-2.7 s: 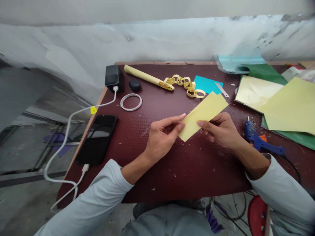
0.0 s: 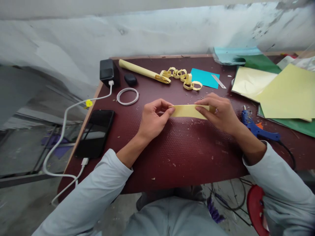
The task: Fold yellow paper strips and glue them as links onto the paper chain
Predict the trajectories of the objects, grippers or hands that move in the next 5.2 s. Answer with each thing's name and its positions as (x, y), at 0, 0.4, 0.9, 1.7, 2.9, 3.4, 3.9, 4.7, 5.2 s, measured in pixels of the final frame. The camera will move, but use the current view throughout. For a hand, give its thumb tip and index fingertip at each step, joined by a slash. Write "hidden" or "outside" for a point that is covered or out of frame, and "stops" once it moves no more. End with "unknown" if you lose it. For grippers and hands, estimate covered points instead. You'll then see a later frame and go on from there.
yellow paper strips: (191, 111) (190, 112) (195, 111) (186, 108) (184, 114) (183, 127) (184, 127) (183, 126) (184, 130)
left hand: (176, 108)/(174, 109) (173, 113)/(174, 116) (175, 115)/(176, 118) (170, 106)/(170, 112) (185, 116)/(179, 117) (187, 115)/(181, 119) (190, 117)/(181, 120) (189, 117)/(179, 120) (187, 111)/(181, 117)
right hand: (198, 109)/(195, 107) (199, 111)/(199, 113) (179, 113)/(179, 114) (197, 98)/(197, 102) (195, 100)/(196, 100) (189, 114)/(199, 118) (189, 114)/(195, 117) (190, 110)/(195, 113) (190, 113)/(195, 118)

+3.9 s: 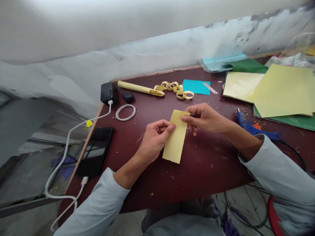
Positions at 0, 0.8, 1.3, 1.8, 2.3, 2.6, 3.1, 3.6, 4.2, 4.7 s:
yellow paper strips: (176, 136) (175, 135) (177, 139) (177, 145) (178, 143) (188, 144) (187, 143) stops
left hand: (181, 125)/(174, 130) (179, 126)/(173, 130) (176, 120)/(174, 126) (175, 121)/(170, 129) (175, 121)/(174, 126) (176, 126)/(175, 130) (173, 127)/(172, 127) (175, 131)/(173, 133) (178, 140)/(174, 135) (186, 162)/(174, 134)

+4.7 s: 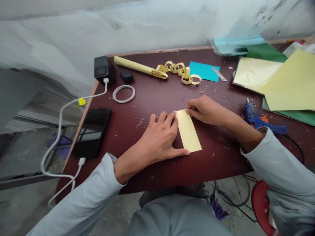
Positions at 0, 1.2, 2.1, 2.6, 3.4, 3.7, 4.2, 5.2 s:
yellow paper strips: (188, 131) (187, 130) (183, 127) (182, 129) (184, 129) (183, 125) (184, 121) (183, 121)
left hand: (187, 150)/(177, 121) (181, 110)/(177, 116) (179, 109)/(173, 113) (175, 108)/(171, 110) (174, 106)/(171, 112) (177, 108)/(173, 114) (182, 112)/(175, 114) (181, 114)/(173, 118)
right hand: (188, 111)/(190, 113) (184, 111)/(189, 114) (186, 108)/(194, 112) (185, 112)/(194, 115) (186, 110)/(192, 115) (186, 110)/(192, 111) (185, 105)/(194, 108) (187, 102)/(194, 107)

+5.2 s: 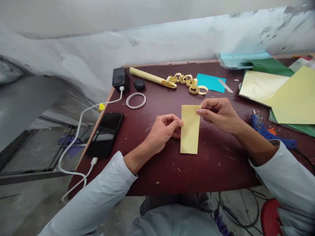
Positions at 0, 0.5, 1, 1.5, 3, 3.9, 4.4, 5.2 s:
yellow paper strips: (190, 129) (191, 136) (190, 137) (191, 139) (190, 132) (188, 135) (190, 138) (189, 131)
left hand: (188, 123)/(180, 126) (189, 121)/(180, 123) (186, 121)/(178, 123) (185, 119)/(179, 123) (184, 118)/(179, 122) (183, 119)/(177, 122) (181, 117)/(177, 122) (184, 122)/(179, 125)
right hand: (195, 112)/(201, 117) (192, 119)/(200, 121) (192, 120)/(200, 124) (191, 122)/(198, 126) (192, 117)/(198, 120) (191, 120)/(199, 124) (191, 121)/(198, 125) (192, 115)/(199, 119)

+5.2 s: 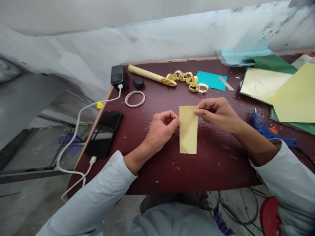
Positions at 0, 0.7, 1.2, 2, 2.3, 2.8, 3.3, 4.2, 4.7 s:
yellow paper strips: (188, 130) (190, 127) (189, 126) (188, 130) (188, 132) (188, 135) (188, 137) (191, 125) (191, 122)
left hand: (183, 121)/(179, 124) (187, 129)/(182, 120) (186, 125)/(181, 121) (186, 119)/(179, 124) (186, 118)/(180, 121) (185, 116)/(178, 120) (182, 115)/(177, 122) (186, 126)/(182, 120) (187, 126)/(181, 117)
right hand: (192, 114)/(199, 118) (194, 109)/(201, 114) (195, 108)/(201, 113) (191, 115)/(199, 119) (190, 116)/(198, 119) (190, 119)/(198, 122) (189, 121)/(198, 124) (196, 106)/(202, 112) (198, 104)/(204, 111)

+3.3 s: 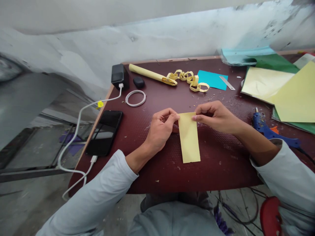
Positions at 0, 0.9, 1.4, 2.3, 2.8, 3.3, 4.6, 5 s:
yellow paper strips: (189, 137) (192, 125) (192, 122) (196, 117) (197, 115) (202, 110) (196, 127) (194, 130)
left hand: (183, 114)/(178, 122) (187, 125)/(183, 119) (188, 125)/(182, 116) (189, 125)/(185, 127) (187, 125)/(184, 128) (187, 129)/(186, 132) (192, 125)/(185, 126) (190, 121)/(182, 126)
right hand: (191, 121)/(199, 123) (197, 106)/(203, 112) (199, 103)/(205, 110) (203, 98)/(210, 105) (204, 95)/(212, 103) (211, 88)/(220, 97) (198, 107)/(207, 111) (196, 109)/(202, 114)

